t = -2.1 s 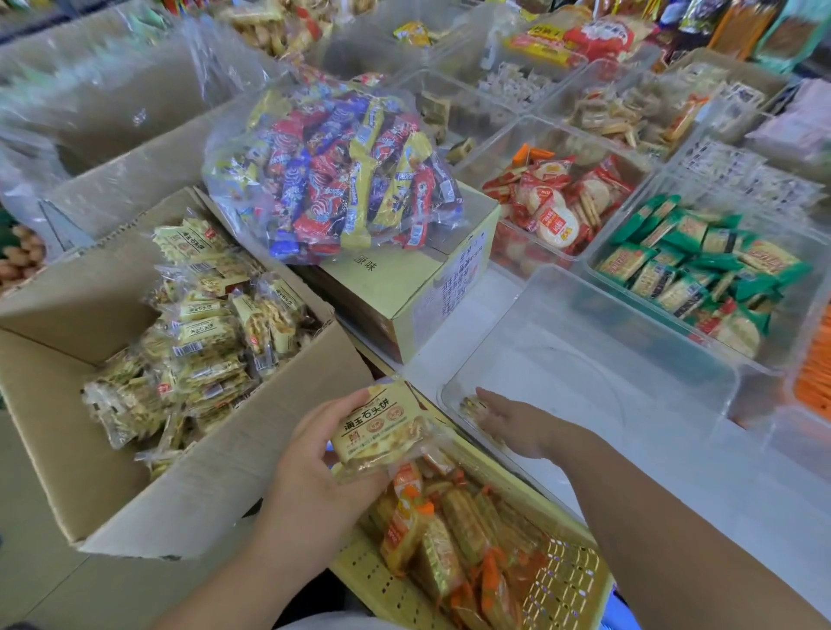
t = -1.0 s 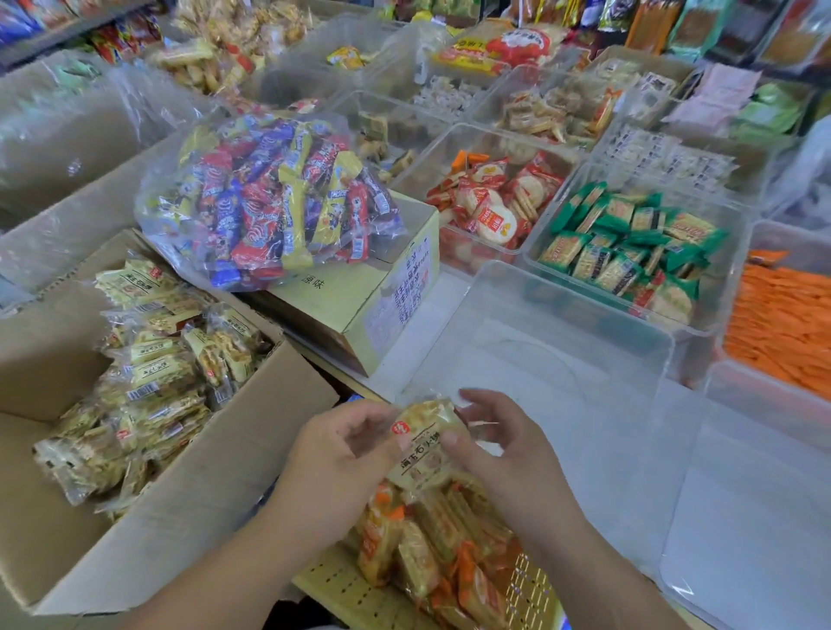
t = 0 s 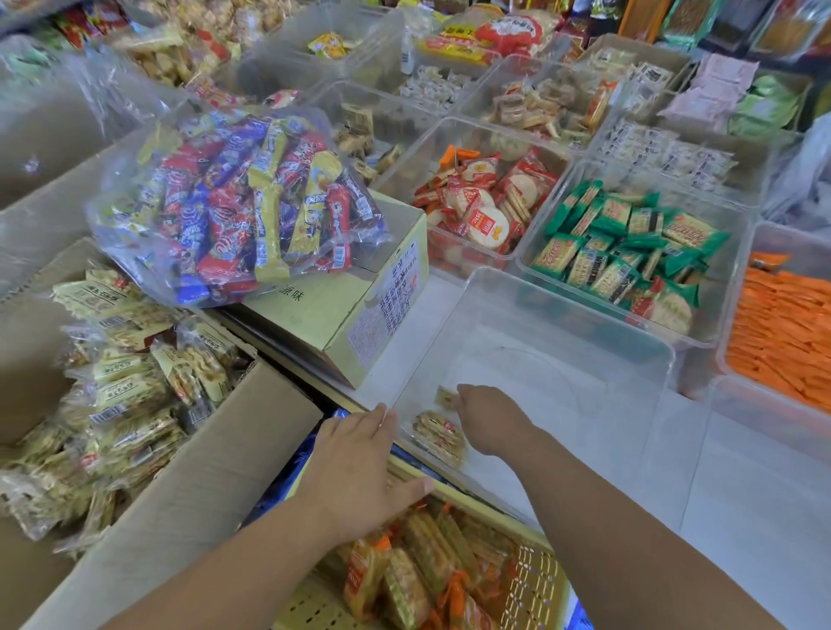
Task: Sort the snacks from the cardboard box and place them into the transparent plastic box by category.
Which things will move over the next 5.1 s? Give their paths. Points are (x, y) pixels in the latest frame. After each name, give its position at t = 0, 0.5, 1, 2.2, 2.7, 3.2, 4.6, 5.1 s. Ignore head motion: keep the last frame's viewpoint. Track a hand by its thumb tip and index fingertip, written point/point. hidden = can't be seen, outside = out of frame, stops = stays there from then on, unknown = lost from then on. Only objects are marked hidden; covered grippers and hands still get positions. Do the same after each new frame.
pale yellow cracker packet: (451, 401) (435, 416) hidden hidden hidden hidden (445, 425) (445, 425)
pale yellow cracker packet: hidden hidden hidden (127, 375) (143, 372) (109, 388) (459, 401) (448, 396)
pale yellow cracker packet: hidden hidden hidden (110, 386) outside outside (328, 410) (320, 412)
pale yellow cracker packet: hidden hidden hidden hidden outside hidden (336, 442) (326, 447)
left hand: (432, 477)/(395, 402) (428, 474)/(395, 401) (186, 521)/(180, 444) (105, 416)/(101, 375) outside outside (331, 439)/(311, 396) (320, 435)/(306, 392)
right hand: (470, 409)/(466, 411) (438, 413)/(444, 384) (411, 431)/(426, 406) (122, 463)/(163, 405) (122, 419)/(157, 392) (126, 421)/(118, 397) (469, 400)/(469, 396) (438, 406)/(446, 377)

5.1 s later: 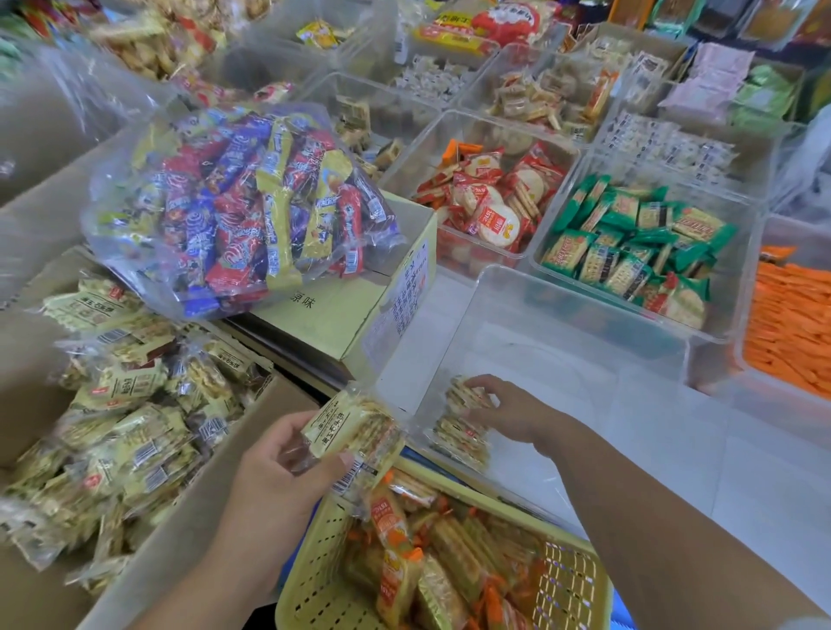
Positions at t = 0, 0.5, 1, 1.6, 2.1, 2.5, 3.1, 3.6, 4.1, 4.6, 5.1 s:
pale yellow cracker packet: (351, 429) (345, 425) (379, 442) (410, 482) (412, 469) (436, 415) (474, 379) (474, 388) (477, 386) stops
pale yellow cracker packet: (360, 465) (356, 469) hidden hidden (371, 429) (389, 443) (358, 430) (363, 430) (466, 412) (492, 346) (475, 369)
left hand: (355, 454)/(333, 407) (355, 459)/(328, 411) (363, 474)/(370, 427) (378, 439)/(385, 416) (385, 446)/(382, 414) (381, 432)/(379, 403) (343, 429)/(345, 400) (340, 417)/(357, 401) (475, 406)/(458, 375) (451, 456)/(414, 390) (450, 454)/(414, 390)
right hand: (458, 411)/(463, 380) (461, 414)/(461, 384) (456, 397)/(421, 401) (429, 479)/(417, 414) (384, 491)/(412, 427) (440, 437)/(433, 391) (485, 376)/(481, 373) (473, 387)/(479, 359) (465, 438)/(456, 387) (502, 357)/(498, 339) (480, 379)/(480, 357)

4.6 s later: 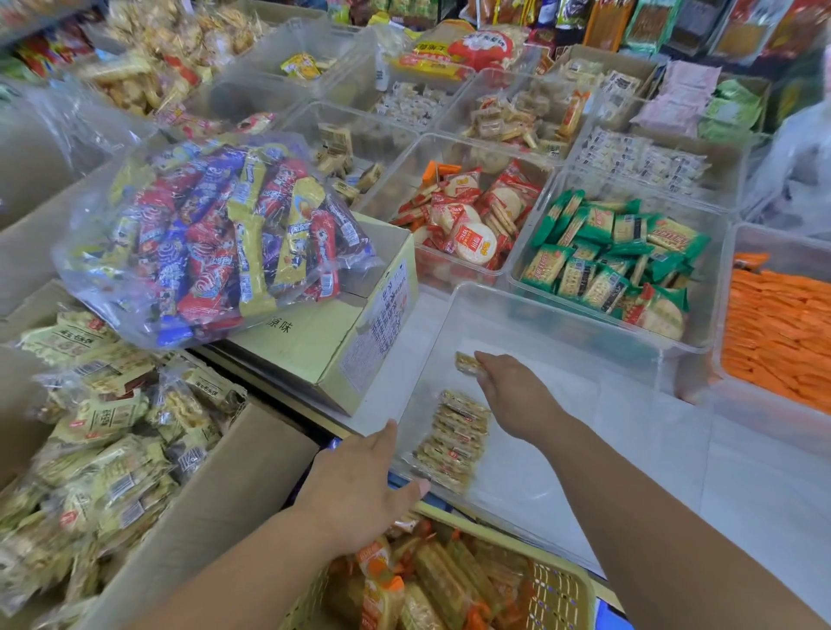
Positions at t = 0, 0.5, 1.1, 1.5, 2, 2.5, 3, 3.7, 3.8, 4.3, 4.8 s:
pale yellow cracker packet: (469, 364) (455, 387) (463, 388) stops
pale yellow cracker packet: hidden hidden (176, 408) (176, 408) (176, 408) (176, 408) (177, 406) (27, 502) (77, 494) (249, 486) (443, 409)
pale yellow cracker packet: hidden hidden hidden hidden (159, 484) (11, 477) outside outside outside (153, 545) (343, 451)
left hand: (428, 478)/(393, 411) (427, 477)/(393, 411) (142, 522)/(137, 479) (88, 559)/(91, 464) (135, 525)/(166, 448) outside/(21, 455) outside outside outside (150, 569)/(136, 497) (335, 478)/(343, 421)
right hand: (481, 374)/(478, 356) (461, 397)/(462, 374) (172, 525)/(194, 469) (80, 575)/(132, 527) (92, 576)/(133, 523) (117, 539)/(157, 481) (147, 450)/(168, 425) (7, 531)/(31, 472) (76, 521)/(75, 470) (224, 515)/(247, 493) (479, 402)/(449, 398)

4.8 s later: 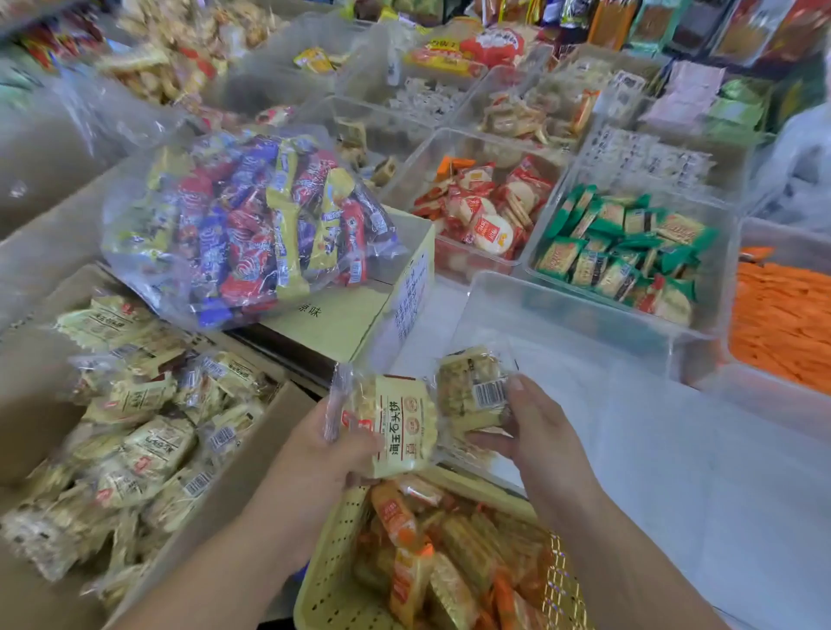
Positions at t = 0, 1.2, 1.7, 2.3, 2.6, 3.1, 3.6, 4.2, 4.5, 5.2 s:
pale yellow cracker packet: (474, 387) (482, 356) (489, 357) stops
pale yellow cracker packet: (387, 422) (373, 404) (438, 403) (506, 327) (483, 344) (486, 343) stops
pale yellow cracker packet: hidden hidden (397, 408) (373, 412) (366, 413) (383, 398) (502, 342) (489, 332) (489, 331) (497, 335)
left hand: (382, 445)/(384, 396) (377, 422)/(369, 395) (425, 422)/(407, 387) (368, 416)/(378, 393) (361, 416)/(366, 389) (370, 394)/(375, 372) (472, 438)/(454, 374) (469, 455)/(424, 387) (466, 453)/(426, 386) (166, 487)/(162, 437)
right hand: (510, 379)/(480, 376) (480, 364)/(478, 343) (404, 423)/(413, 375) (501, 337)/(503, 324) (489, 342)/(482, 336) (481, 351)/(480, 334) (504, 357)/(499, 335) (497, 331)/(490, 327) (497, 334)/(494, 321) (258, 450)/(273, 403)

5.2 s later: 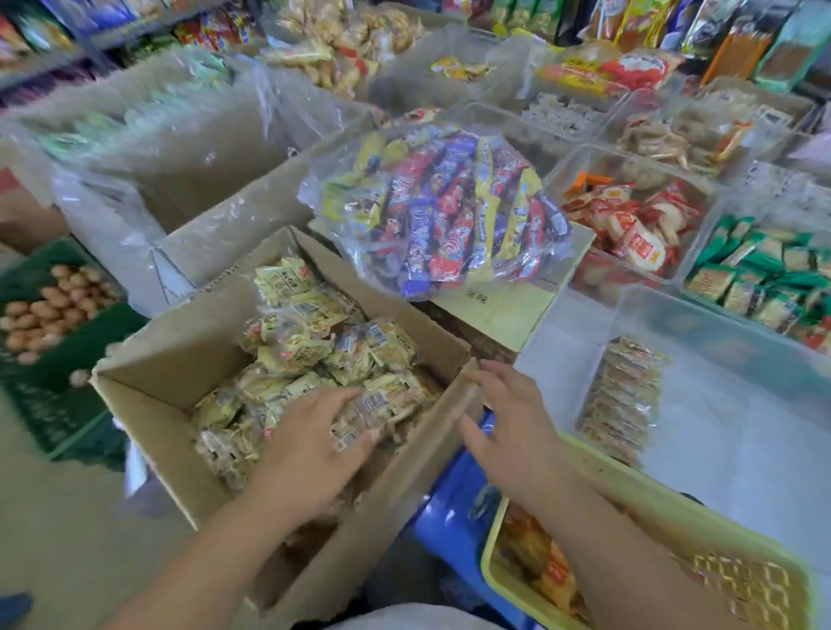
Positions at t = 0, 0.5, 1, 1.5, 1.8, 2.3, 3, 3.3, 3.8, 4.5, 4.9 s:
pale yellow cracker packet: hidden (280, 328) (316, 331) (283, 342) (260, 391) (452, 437) (650, 395) (660, 380) (669, 323) (629, 332) (629, 333)
pale yellow cracker packet: hidden hidden hidden hidden hidden hidden hidden (630, 409) (619, 403) (610, 413) (613, 394)
pale yellow cracker packet: hidden hidden hidden hidden hidden hidden (595, 402) (595, 387) (585, 378) (575, 388) (580, 386)
left hand: (374, 431)/(365, 387) (299, 344)/(275, 311) (312, 364)/(295, 320) (288, 356)/(268, 327) (245, 400)/(281, 377) (389, 407)/(441, 403) (632, 434)/(613, 388) (624, 414)/(617, 380) (602, 399)/(604, 371) (587, 408)/(594, 382) (592, 389)/(599, 369)
right hand: (454, 414)/(460, 375) (325, 440)/(356, 423) (332, 439)/(364, 428) (332, 442)/(362, 435) (319, 398)/(345, 375) (485, 427)/(483, 396) (639, 430)/(642, 382) (653, 402)/(657, 363) (688, 336)/(678, 316) (649, 334)/(641, 325) (644, 337)/(643, 330)

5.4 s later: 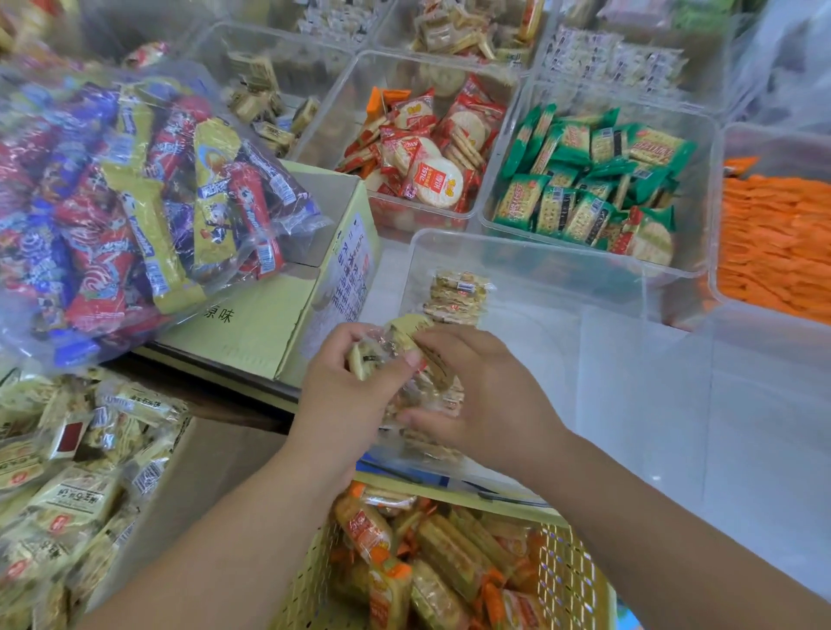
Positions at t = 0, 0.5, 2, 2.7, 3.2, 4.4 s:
pale yellow cracker packet: (422, 364) (527, 294) (458, 272) stops
pale yellow cracker packet: (374, 360) (460, 335) (408, 385) (416, 401) (405, 397) (453, 463)
left hand: (417, 346)/(391, 336) (466, 322)/(460, 251) (407, 367)/(382, 308) (417, 379)/(394, 325) (403, 381)/(399, 321) (408, 457)/(406, 442)
right hand: (400, 420)/(415, 338) (548, 310)/(536, 288) (469, 263)/(493, 275) (469, 258)/(474, 300) (475, 276)/(479, 277) (499, 437)/(457, 433)

